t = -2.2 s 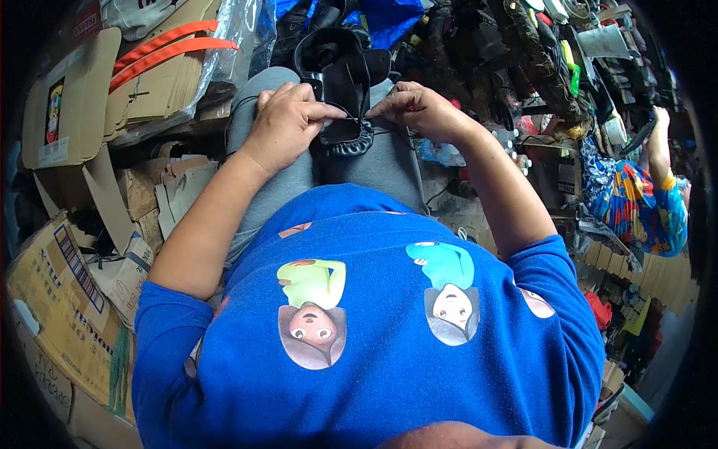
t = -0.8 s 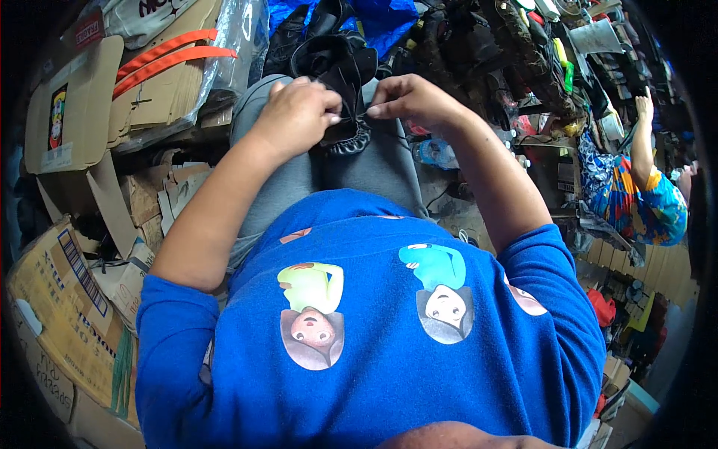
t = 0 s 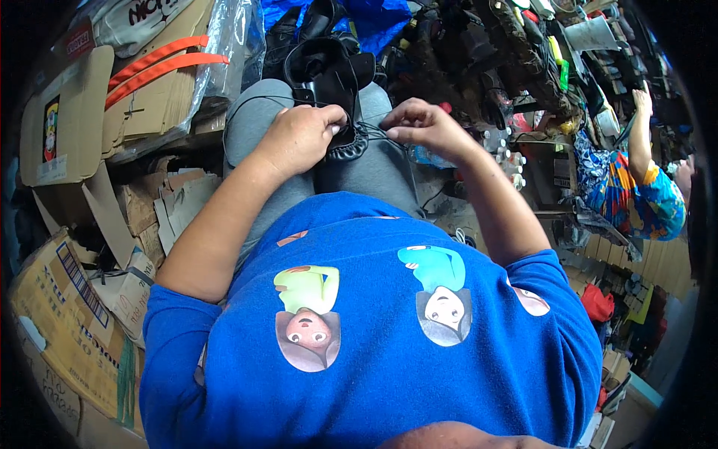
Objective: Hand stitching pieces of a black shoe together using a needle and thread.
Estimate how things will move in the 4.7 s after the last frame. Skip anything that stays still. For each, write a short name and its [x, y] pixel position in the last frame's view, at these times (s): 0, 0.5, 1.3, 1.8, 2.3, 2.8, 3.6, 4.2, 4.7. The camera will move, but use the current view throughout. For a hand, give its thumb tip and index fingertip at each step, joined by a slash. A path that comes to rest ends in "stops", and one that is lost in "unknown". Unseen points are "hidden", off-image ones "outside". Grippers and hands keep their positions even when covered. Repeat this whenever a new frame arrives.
black thread: [372, 130] [376, 133] [376, 113] [344, 122] [349, 121] [335, 125] [358, 124] [357, 125] [349, 121]
sewing needle: [384, 131] hidden hidden hidden [362, 134] [458, 127] [361, 123] [356, 123] hidden
left hand: [335, 126]/[340, 123] [331, 130]/[337, 123] [332, 129]/[338, 122] [246, 152]/[255, 142] [296, 164]/[292, 166] [208, 167]/[205, 147] [344, 125]/[347, 116] [339, 129]/[352, 123] [336, 122]/[347, 108]
right hand: [390, 134]/[385, 123] [398, 127]/[396, 118] [398, 95]/[401, 87] [420, 112]/[419, 107] [381, 127]/[377, 121] [467, 130]/[466, 124] [373, 127]/[366, 120] [372, 135]/[365, 125] [372, 129]/[364, 127]

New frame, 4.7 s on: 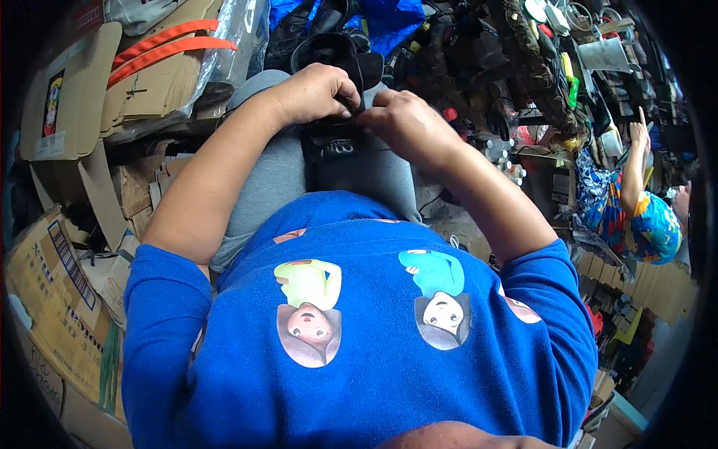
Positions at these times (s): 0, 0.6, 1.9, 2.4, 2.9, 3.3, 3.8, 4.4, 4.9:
black leather shoe: [334, 97] [333, 95] [336, 99] [338, 112] [338, 115] [338, 116] [338, 112] [338, 114] [339, 100]
black thread: [355, 119] [348, 119] [385, 119] [379, 134] [383, 138] [370, 135] [369, 133] [368, 130] [337, 120]
sewing needle: hidden hidden hidden hidden hidden [374, 134] [375, 129] [368, 125] [313, 85]
left hand: [341, 118]/[353, 105] [265, 167]/[270, 149] [374, 86]/[359, 49] [369, 108]/[359, 92] [365, 111]/[354, 96] [356, 116]/[357, 107] [361, 112]/[365, 107] [349, 120]/[362, 106] [278, 107]/[306, 86]
right hand: [377, 129]/[369, 126] [509, 111]/[489, 100] [459, 128]/[449, 124] [391, 123]/[392, 129] [394, 159]/[406, 162] [396, 145]/[383, 133] [398, 139]/[389, 130] [380, 132]/[370, 124] [385, 140]/[370, 126]

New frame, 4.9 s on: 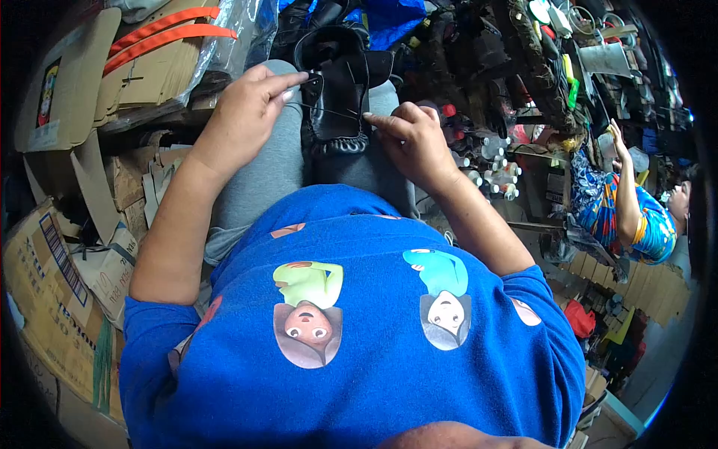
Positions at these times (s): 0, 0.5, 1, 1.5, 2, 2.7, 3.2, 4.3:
black thread: [337, 112] [345, 114] [353, 118] [360, 120] [359, 116] [374, 112] [386, 110] [341, 111]
sewing needle: [313, 76] [325, 118] [344, 114] [355, 116] [365, 117] [378, 120] hidden hidden
left hand: [277, 97]/[305, 77] [302, 122]/[315, 112] [315, 118]/[331, 111] [327, 118]/[342, 109] [342, 122]/[337, 111] [327, 116]/[328, 113] [336, 118]/[339, 115] [227, 152]/[223, 143]
right hand: [384, 134]/[369, 119] [389, 136]/[370, 119] [388, 117]/[369, 112] [384, 121]/[365, 112] [371, 122]/[362, 112] [383, 115]/[383, 109] [417, 85]/[416, 79] [419, 131]/[417, 123]

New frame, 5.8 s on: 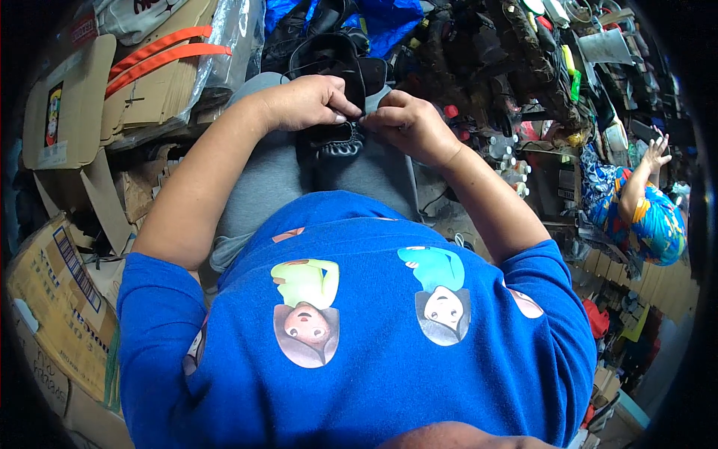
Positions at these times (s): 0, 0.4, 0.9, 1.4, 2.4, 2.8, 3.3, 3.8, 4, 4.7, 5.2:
black leather shoe: [334, 97] [332, 100] [331, 98] [331, 98] [329, 94] [328, 102] [336, 102] [338, 116] stops
black thread: [359, 122] [314, 104] [366, 116] [348, 113] [372, 100] [366, 77] [333, 139] [368, 143] [376, 145] stops
sewing needle: [359, 119] hidden hidden hidden hidden hidden hidden hidden hidden [372, 127] [367, 129]
left hand: [340, 125]/[357, 117] [296, 49]/[299, 29] [304, 129]/[307, 115] [236, 63]/[245, 92] [351, 97]/[335, 80] [344, 103]/[339, 89] [364, 121]/[358, 107] [361, 116]/[356, 102] [361, 114]/[356, 100] [350, 114]/[359, 105] [350, 118]/[362, 106]
right hand: [378, 131]/[366, 123] [370, 124]/[366, 121] [432, 108]/[415, 105] [417, 132]/[426, 136] [434, 131]/[429, 122] [392, 94]/[386, 85] [364, 145]/[382, 145] [385, 156]/[397, 155] [408, 160]/[426, 166] [401, 140]/[383, 126] [396, 135]/[377, 126]

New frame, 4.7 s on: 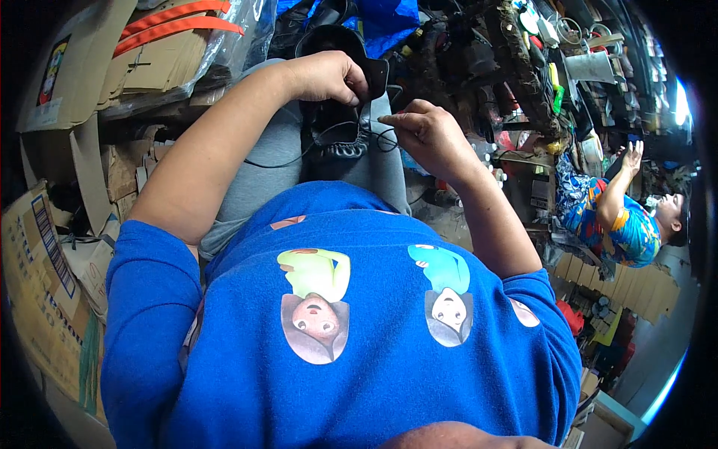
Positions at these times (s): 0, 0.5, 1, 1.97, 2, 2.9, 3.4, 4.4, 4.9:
black thread: [381, 139] [379, 139] [337, 127] [337, 127] [337, 127] [340, 125] [380, 138] [337, 127] [334, 124]
sewing needle: [374, 120] [369, 122] [366, 119] [368, 121] [368, 121] [365, 119] [363, 118] stops
left hand: [353, 107]/[361, 100] [352, 110]/[363, 101] [350, 116]/[363, 102] [353, 112]/[361, 106] [353, 112]/[361, 106] [353, 108]/[357, 106] [350, 109]/[357, 106] [346, 113]/[357, 107] [342, 94]/[353, 81]
right hand: [401, 134]/[384, 120] [396, 129]/[379, 119] [389, 129]/[374, 119] [388, 128]/[379, 120] [387, 127]/[378, 119] [389, 130]/[378, 122] [386, 122]/[377, 116] [377, 129]/[364, 117] [372, 125]/[365, 117]

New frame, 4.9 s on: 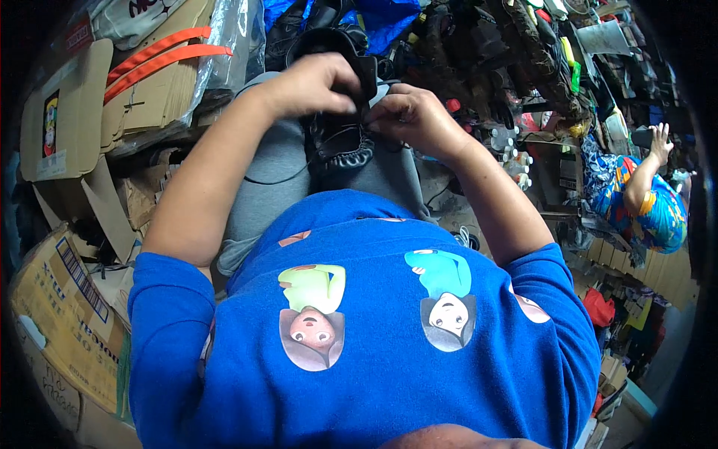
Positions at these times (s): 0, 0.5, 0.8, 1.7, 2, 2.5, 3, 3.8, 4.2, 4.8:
black thread: [339, 132] [343, 131] [350, 119] [358, 126] [361, 126] [383, 137] [382, 127] [356, 123] [377, 101] [342, 125]
sewing needle: [363, 121] [318, 132] [336, 117] [355, 126] [369, 127] [365, 125] hidden hidden hidden [499, 131]
left hand: [342, 100]/[353, 84] [291, 132]/[303, 124] [314, 133]/[323, 124] [336, 138]/[341, 129] [342, 135]/[341, 122] [338, 131]/[336, 125] [337, 127]/[342, 125] [278, 147]/[292, 139] [333, 140]/[328, 144] [151, 211]/[144, 203]
right hand: [378, 128]/[370, 120] [390, 140]/[372, 128] [396, 133]/[374, 121] [385, 132]/[369, 122] [377, 132]/[368, 121] [374, 128]/[377, 123] [408, 136]/[411, 136] [415, 118]/[413, 113] [444, 47]/[423, 52] [506, 143]/[504, 138]

